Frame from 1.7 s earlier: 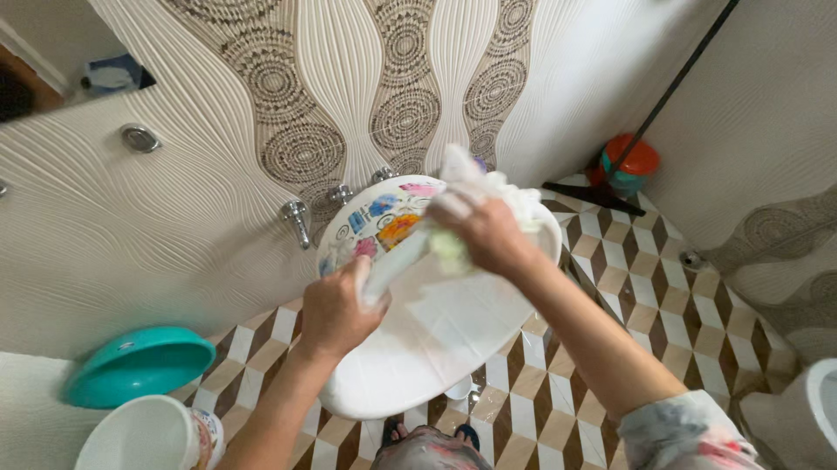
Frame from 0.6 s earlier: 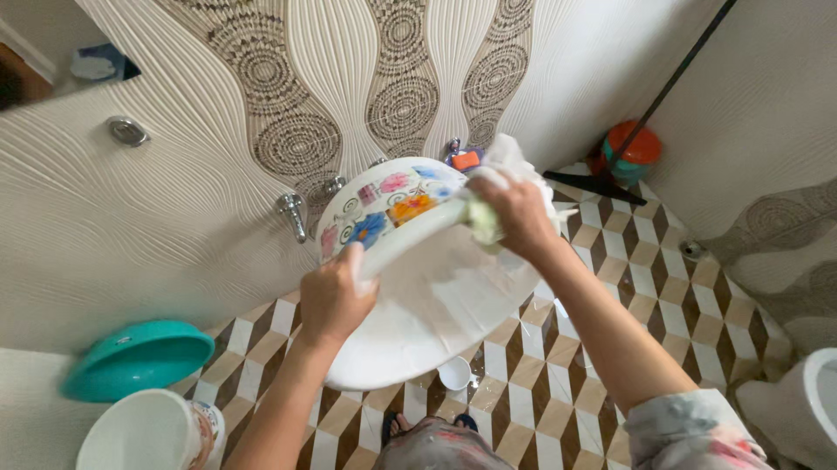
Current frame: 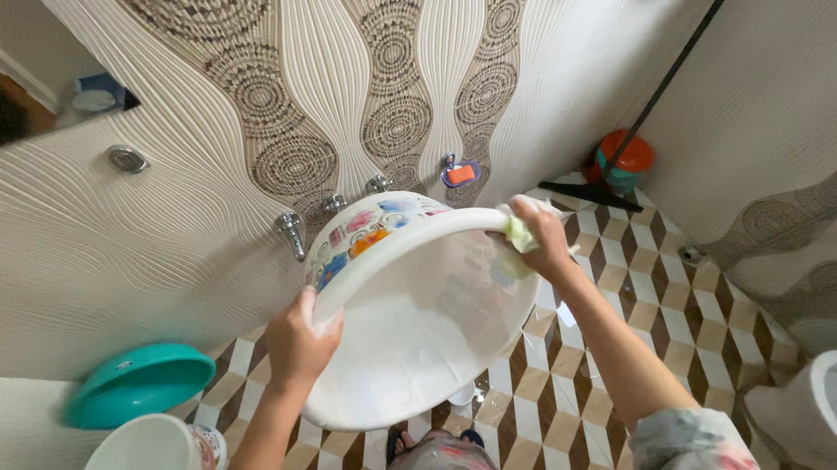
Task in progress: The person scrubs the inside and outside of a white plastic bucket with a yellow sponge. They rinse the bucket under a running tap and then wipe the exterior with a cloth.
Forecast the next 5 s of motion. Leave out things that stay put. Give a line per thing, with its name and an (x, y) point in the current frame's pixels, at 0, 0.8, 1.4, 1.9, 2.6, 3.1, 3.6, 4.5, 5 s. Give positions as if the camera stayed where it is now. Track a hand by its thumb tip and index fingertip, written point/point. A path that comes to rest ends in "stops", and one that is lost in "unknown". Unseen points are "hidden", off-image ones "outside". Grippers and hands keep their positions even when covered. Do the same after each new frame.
white floral plastic tub: (416, 311) (436, 304) (429, 292) (448, 312) (449, 262) (457, 264) (430, 239) (453, 276) (435, 280)
yellow mesh sponge: (521, 238) (425, 239) (446, 236) (487, 227) (394, 362) (400, 368) (394, 361) (407, 344) (395, 366)
left hand: (346, 305)/(327, 287) (379, 274)/(364, 268) (373, 275)/(356, 260) (399, 287)/(397, 257) (419, 279)/(419, 258) (427, 286)/(424, 270) (402, 277)/(397, 262) (403, 316)/(402, 293) (390, 309)/(386, 295)
right hand: (490, 232)/(501, 203) (413, 240)/(400, 223) (438, 237)/(433, 211) (477, 226)/(466, 197) (389, 378)/(375, 337) (395, 362)/(387, 350) (407, 366)/(393, 343) (410, 358)/(401, 334) (404, 374)/(392, 352)

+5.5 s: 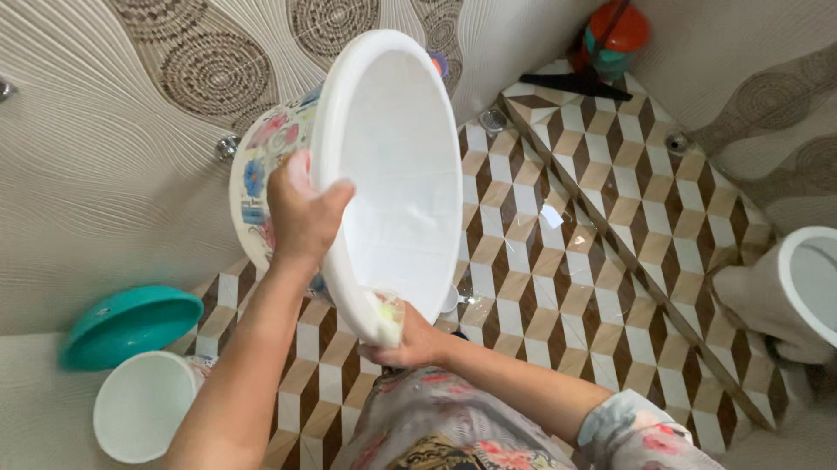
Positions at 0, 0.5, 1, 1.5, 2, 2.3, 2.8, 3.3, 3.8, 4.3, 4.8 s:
white floral plastic tub: (360, 189) (351, 209) (404, 198) (381, 180) (412, 232) (411, 241) (346, 264) (291, 342) (334, 356) (319, 393) (347, 289)
yellow mesh sponge: (388, 316) (425, 171) (446, 222) (406, 273) hidden hidden hidden (434, 312) (331, 278) (190, 397) (190, 397)
chrome tap handle: (323, 92) (323, 92) (323, 92) (323, 92) (323, 92) (323, 92) (323, 92) (323, 92) (323, 92) (323, 92) (343, 94)
left hand: (356, 179)/(349, 168) (329, 284)/(338, 290) (335, 261)/(317, 255) (330, 238)/(319, 246) (402, 300)/(390, 294) (412, 294)/(398, 299) (346, 330)/(339, 333) (285, 366)/(280, 370) (313, 400)/(308, 411) (304, 399)/(302, 405) (341, 315)/(339, 325)
right hand: (374, 349)/(362, 307) (434, 115)/(417, 116) (445, 244)/(445, 223) (417, 289)/(412, 269) (368, 254)/(362, 227) (325, 310)/(318, 285) (371, 336)/(367, 313) (418, 297)/(417, 294) (311, 268)/(317, 259) (267, 232)/(247, 206) (375, 104)/(366, 77)

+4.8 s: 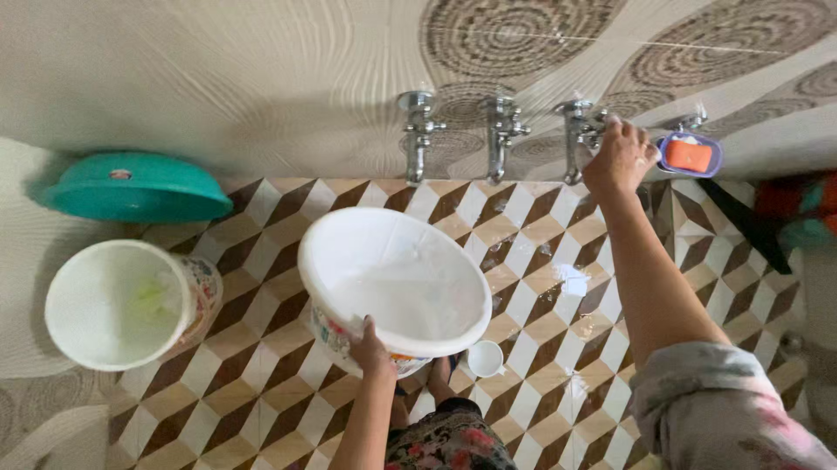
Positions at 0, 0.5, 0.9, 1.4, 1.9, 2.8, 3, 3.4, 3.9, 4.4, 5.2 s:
white floral plastic tub: (392, 290) (478, 267) (481, 251) (477, 251) (509, 260) (513, 258) (497, 238) (476, 242) (485, 242) (488, 241) (493, 256)
chrome tap handle: (595, 131) (614, 123) stops
left hand: (371, 317)/(358, 315) (457, 261)/(450, 266) (494, 263)/(490, 259) (515, 219)/(497, 196) (509, 221)/(502, 197) (504, 237)/(490, 217) (503, 246)/(494, 244) (513, 251)/(506, 252) (514, 269)/(509, 267) (512, 262)/(507, 268) (502, 258)/(496, 261)
right hand: (591, 145)/(613, 110) (583, 172)/(588, 151) (485, 200)/(496, 202) (499, 296)/(520, 266) (517, 315)/(518, 286) (527, 259)/(510, 249) (505, 221)/(505, 212) (491, 197)/(503, 185) (501, 188)/(502, 185) (496, 214)/(517, 197) (489, 240)/(513, 216)

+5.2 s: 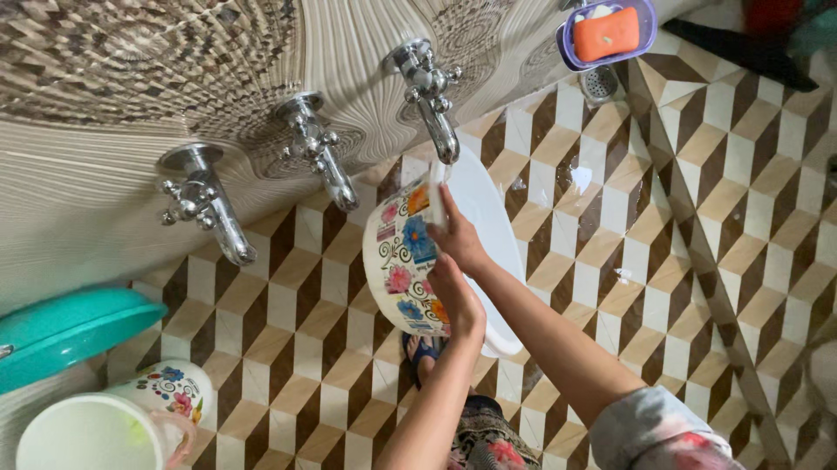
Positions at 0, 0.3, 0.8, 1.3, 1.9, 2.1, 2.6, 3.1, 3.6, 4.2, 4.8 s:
white floral plastic tub: (442, 248) (440, 252) (437, 250) (440, 256) (442, 254) (443, 252) (438, 253) (427, 246) (430, 248) (381, 271) (360, 272)
chrome tap handle: (430, 81) (430, 81) (430, 81) (430, 81) (430, 81) (430, 81) (430, 81) (430, 81) (431, 84) (401, 93) (401, 93)
chrome tap handle: (190, 201) (190, 201) (190, 201) (190, 201) (190, 201) (190, 201) (190, 201) (190, 201) (190, 201) (192, 208) (206, 180)
left hand: (443, 257)/(447, 254) (440, 258)/(442, 251) (447, 268)/(435, 256) (453, 285)/(459, 276) (425, 282)/(438, 264) (438, 288)/(434, 268) (445, 298)/(448, 277) (433, 219)/(404, 191) (438, 92)/(436, 75) (281, 167)/(248, 163) (346, 242)/(322, 229)
right hand: (434, 228)/(449, 187) (434, 222)/(449, 182) (430, 239)/(446, 194) (428, 232)/(446, 189) (423, 240)/(434, 197) (429, 243)/(445, 199) (424, 246)/(435, 202) (418, 247)/(429, 228) (422, 257)/(435, 229) (382, 272)/(388, 242) (348, 293)/(352, 248)

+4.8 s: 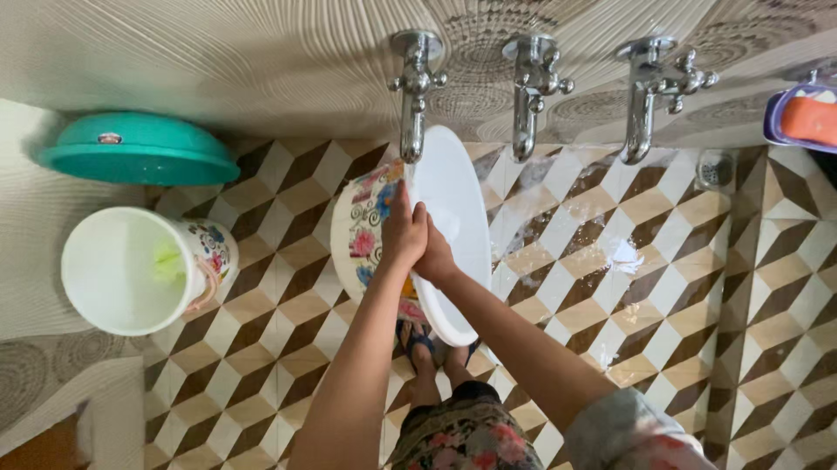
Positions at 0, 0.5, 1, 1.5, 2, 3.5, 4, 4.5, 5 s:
white floral plastic tub: (415, 235) (470, 259) (468, 257) (435, 238) (427, 227) (402, 253) (359, 239) (372, 242) (438, 239)
left hand: (417, 202)/(399, 180) (421, 187)/(419, 168) (416, 188)/(414, 167) (409, 167)/(412, 163) (416, 167)/(423, 164) (428, 282)/(413, 269) (415, 336)/(414, 324) (437, 204)/(426, 189) (453, 162)/(450, 174)
right hand: (395, 249)/(416, 210) (496, 343)/(477, 294) (491, 333)/(475, 290) (486, 250)/(491, 250) (510, 234)/(503, 234) (420, 164)/(424, 166) (443, 178)/(440, 182) (444, 226)/(442, 215) (467, 329)/(469, 299)

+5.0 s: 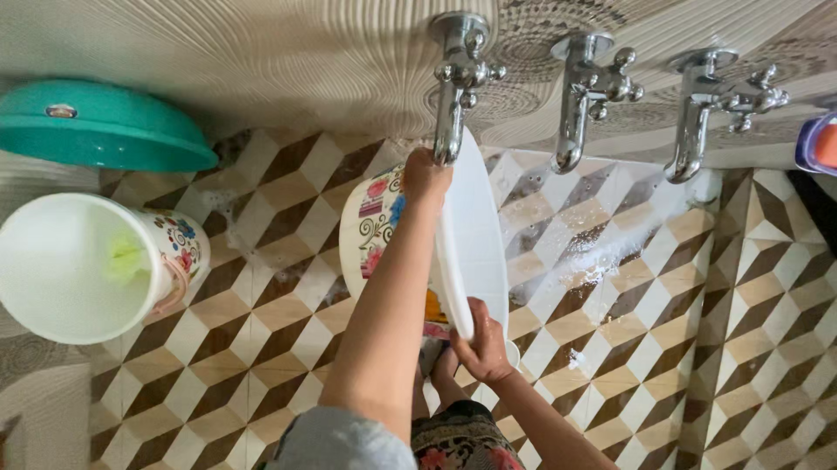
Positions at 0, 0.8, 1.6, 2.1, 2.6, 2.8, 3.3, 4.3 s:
white floral plastic tub: (429, 235) (351, 206) (385, 242) (380, 218) (381, 212) (401, 245) (453, 247) (467, 259)
left hand: (451, 157)/(446, 168) (426, 251)/(416, 249) (450, 201)/(433, 194) (429, 268)/(414, 260) (414, 262)/(412, 246) (410, 222)/(396, 192) (409, 166)/(379, 147) (424, 163)/(414, 160)
right hand: (453, 331)/(458, 300) (447, 141)/(454, 158) (438, 290)/(442, 271) (416, 160)/(426, 144) (472, 202)/(467, 204) (504, 240)/(498, 237) (553, 304)/(540, 285) (465, 351)/(465, 318)

